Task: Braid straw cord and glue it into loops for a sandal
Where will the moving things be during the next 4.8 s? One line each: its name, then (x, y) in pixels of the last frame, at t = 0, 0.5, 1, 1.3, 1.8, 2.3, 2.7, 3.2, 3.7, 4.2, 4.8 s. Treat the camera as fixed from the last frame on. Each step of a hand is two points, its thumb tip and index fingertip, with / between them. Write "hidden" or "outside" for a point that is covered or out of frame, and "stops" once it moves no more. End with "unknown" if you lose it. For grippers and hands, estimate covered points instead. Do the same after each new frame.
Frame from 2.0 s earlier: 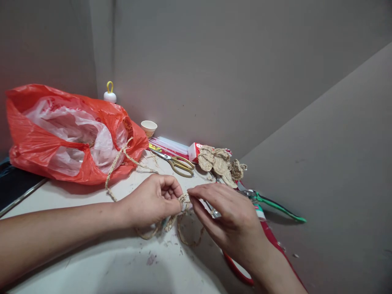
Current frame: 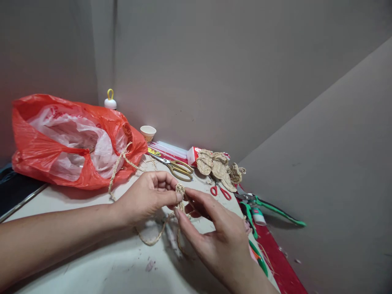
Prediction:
braided straw cord with looped end: (180, 201) (188, 202) (184, 204) (189, 202) (205, 206) (197, 207) (198, 205) (195, 207) (192, 207) (192, 201) (190, 206)
left hand: (186, 198)/(179, 192) (185, 185)/(180, 189) (178, 185)/(172, 194) (180, 180)/(183, 179) (190, 196)/(202, 184) (190, 194)/(191, 198) (182, 177)/(184, 179) (188, 190)/(187, 191) (183, 189)/(185, 192) (185, 183)/(182, 182) (188, 197)/(183, 195)
right hand: (183, 211)/(181, 193) (190, 208)/(184, 193) (189, 212)/(180, 198) (190, 209)/(183, 197) (211, 212)/(200, 200) (197, 213)/(183, 212) (198, 204)/(186, 210) (194, 205)/(182, 216) (189, 204)/(181, 221) (189, 199)/(179, 214) (190, 208)/(178, 209)

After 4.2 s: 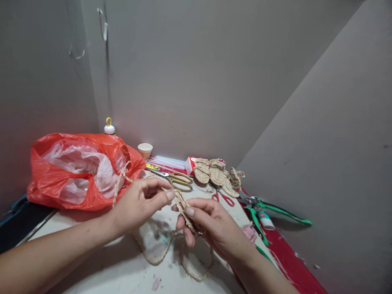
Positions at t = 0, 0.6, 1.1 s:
left hand: (175, 194)/(174, 193) (179, 206)/(175, 204) (171, 196)/(168, 192)
right hand: (181, 208)/(174, 223) (182, 216)/(173, 219) (186, 216)/(182, 204)

